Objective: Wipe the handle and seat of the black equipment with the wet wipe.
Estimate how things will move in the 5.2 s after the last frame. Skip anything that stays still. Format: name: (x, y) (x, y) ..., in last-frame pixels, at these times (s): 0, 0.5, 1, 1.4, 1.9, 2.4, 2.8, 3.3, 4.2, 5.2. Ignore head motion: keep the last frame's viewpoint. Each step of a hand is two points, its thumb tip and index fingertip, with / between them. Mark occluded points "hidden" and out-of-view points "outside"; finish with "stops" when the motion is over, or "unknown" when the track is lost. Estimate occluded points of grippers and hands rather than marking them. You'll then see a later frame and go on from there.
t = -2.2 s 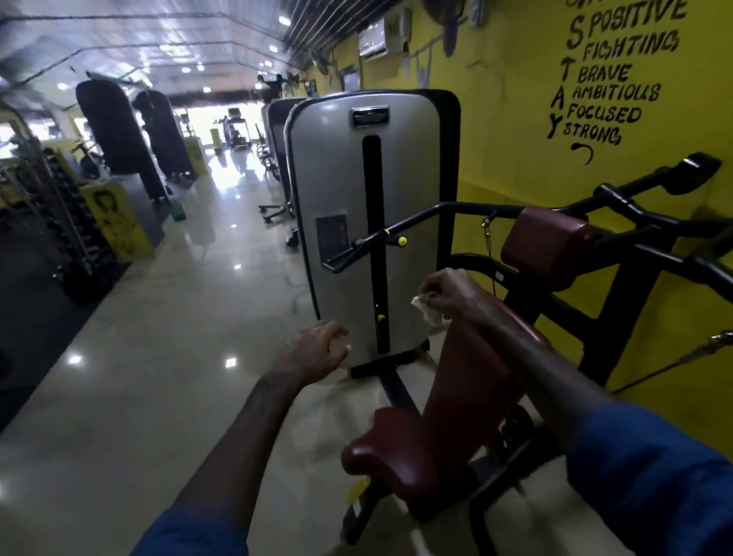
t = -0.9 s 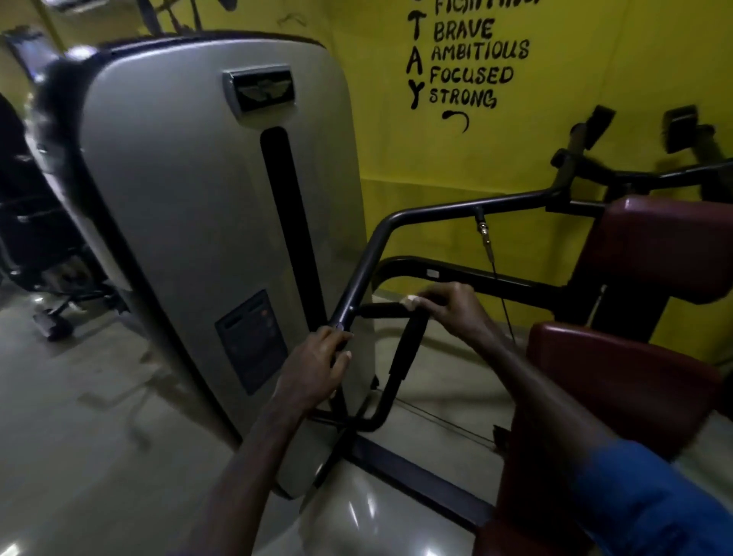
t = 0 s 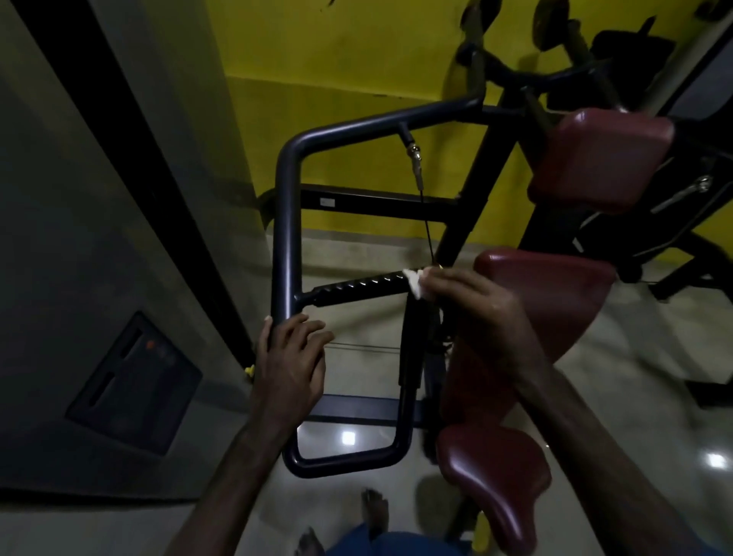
white wet wipe: (413, 282) (408, 319) (404, 355) (411, 336) (425, 293) (396, 365) (401, 290) (402, 279) (433, 271) (422, 260)
right hand: (434, 307)/(418, 289) (430, 348)/(402, 336) (422, 377)/(401, 360) (413, 389)/(413, 353) (417, 338)/(428, 298) (433, 349)/(404, 347) (431, 280)/(410, 278) (417, 308)/(400, 304) (460, 282)/(451, 267) (464, 299)/(429, 263)

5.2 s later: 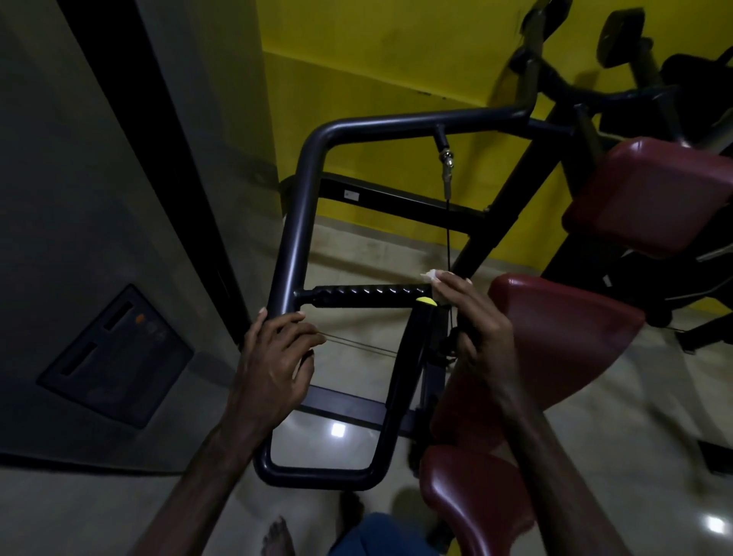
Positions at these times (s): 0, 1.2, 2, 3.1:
white wet wipe: (433, 276) hidden (387, 281) (343, 280)
left hand: (306, 354)/(321, 339) (303, 346)/(303, 309) (301, 327)/(276, 290) (298, 327)/(273, 289)
right hand: (471, 326)/(439, 281) (420, 283)/(409, 267) (389, 278)/(373, 282) (347, 280)/(342, 306)

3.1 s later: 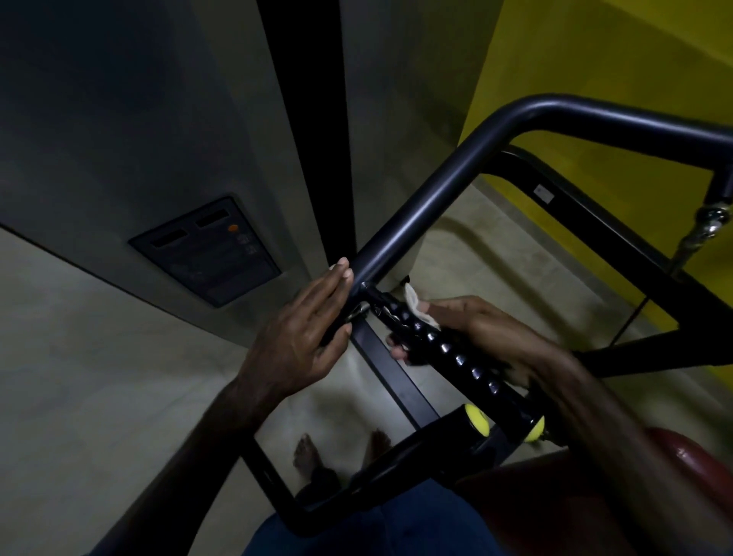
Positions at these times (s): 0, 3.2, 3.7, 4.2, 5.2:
white wet wipe: (417, 305) hidden hidden (539, 421) (257, 429)
left hand: (346, 321)/(342, 269) (344, 320)/(337, 270) (347, 323)/(339, 271) (348, 320)/(342, 269) (225, 362)/(256, 330)

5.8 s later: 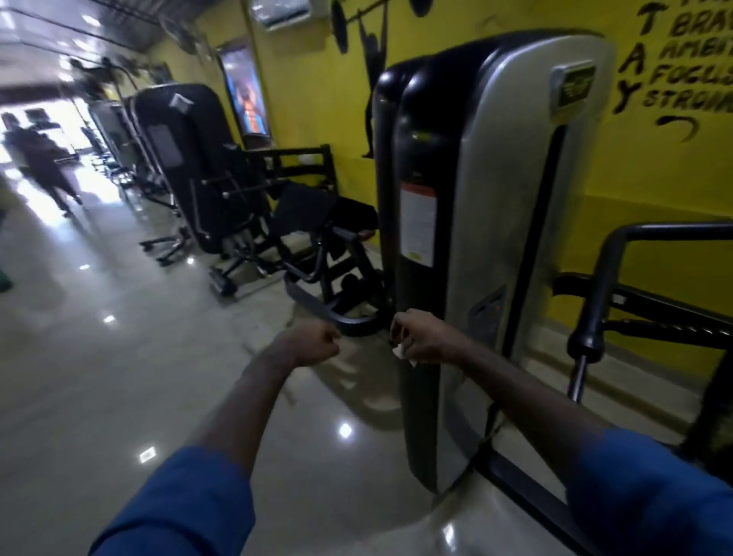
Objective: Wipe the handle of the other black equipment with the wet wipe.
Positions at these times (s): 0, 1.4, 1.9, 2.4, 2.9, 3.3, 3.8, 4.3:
white wet wipe: (402, 352) (263, 250) (271, 264) (272, 280) (273, 281) (272, 274) stops
left hand: (335, 348)/(336, 340) (217, 269)/(224, 263) (231, 260)/(240, 255) (248, 265)/(261, 263) (255, 272)/(269, 268) stops
right hand: (403, 353)/(396, 341) (262, 251)/(262, 251) (270, 263)/(270, 265) (267, 279)/(274, 282) (268, 282)/(274, 282) (265, 276)/(271, 275) (264, 275)/(270, 272) (260, 277)/(268, 270)

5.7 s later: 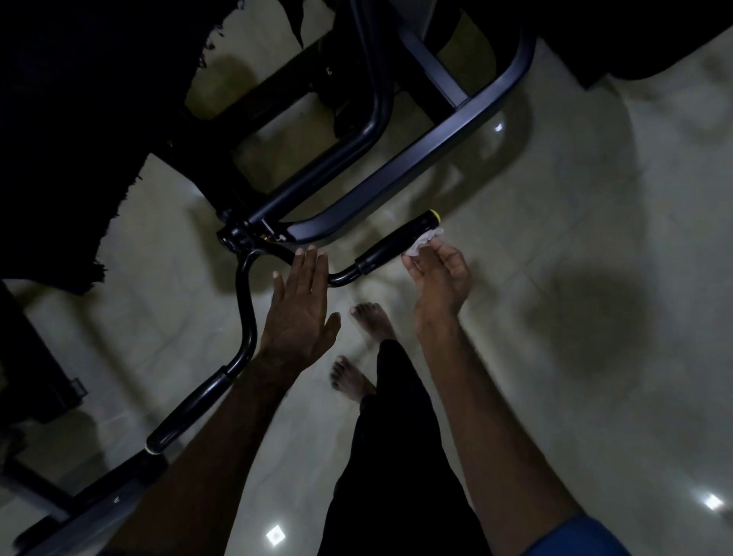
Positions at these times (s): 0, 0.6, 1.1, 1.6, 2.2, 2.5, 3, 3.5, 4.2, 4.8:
white wet wipe: (424, 240) (369, 264) (357, 259) (375, 243) (399, 220) (337, 275) (274, 314) (213, 388) (210, 374) (188, 394)
left hand: (336, 314)/(316, 257) (338, 313)/(318, 257) (335, 312)/(316, 254) (337, 311)/(314, 253) (331, 304)/(310, 251) (321, 302)/(303, 257) (179, 355)/(203, 318) (206, 342)/(243, 307) (218, 340)/(247, 305) (219, 341)/(247, 305)
right hand: (413, 254)/(419, 248) (370, 270)/(376, 272) (379, 275)/(382, 265) (417, 237)/(403, 234) (400, 221)/(393, 223) (348, 273)/(334, 268) (280, 310)/(273, 302) (219, 400)/(216, 378) (187, 413)/(197, 375) (169, 418)/(215, 390)

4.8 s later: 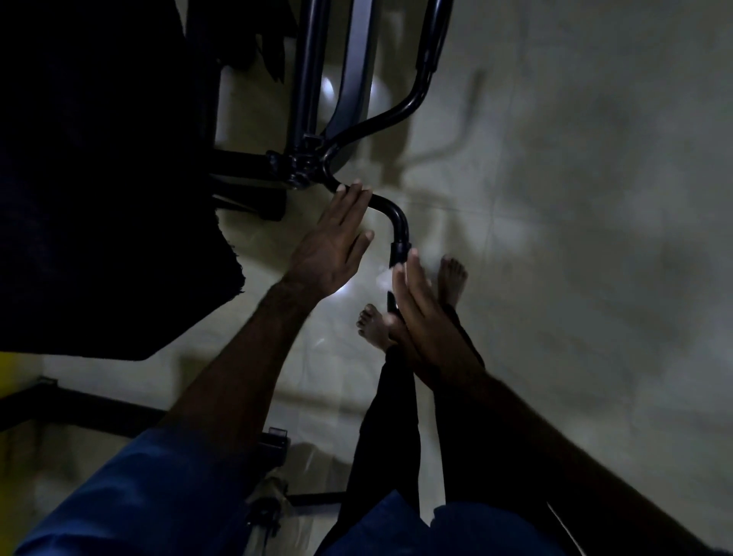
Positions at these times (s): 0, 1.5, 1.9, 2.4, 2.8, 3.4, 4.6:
white wet wipe: (387, 277) (417, 315) (401, 317) (398, 287) (403, 323) (402, 345) outside
left hand: (368, 231)/(361, 191) (363, 231)/(362, 189) (366, 234)/(364, 191) (358, 240)/(367, 189) (352, 242)/(367, 192) (355, 235)/(369, 191) outside
right hand: (391, 302)/(403, 260) (416, 327)/(410, 314) (408, 332)/(404, 321) (396, 309)/(410, 288) (405, 331)/(390, 311) (402, 341)/(398, 340) outside

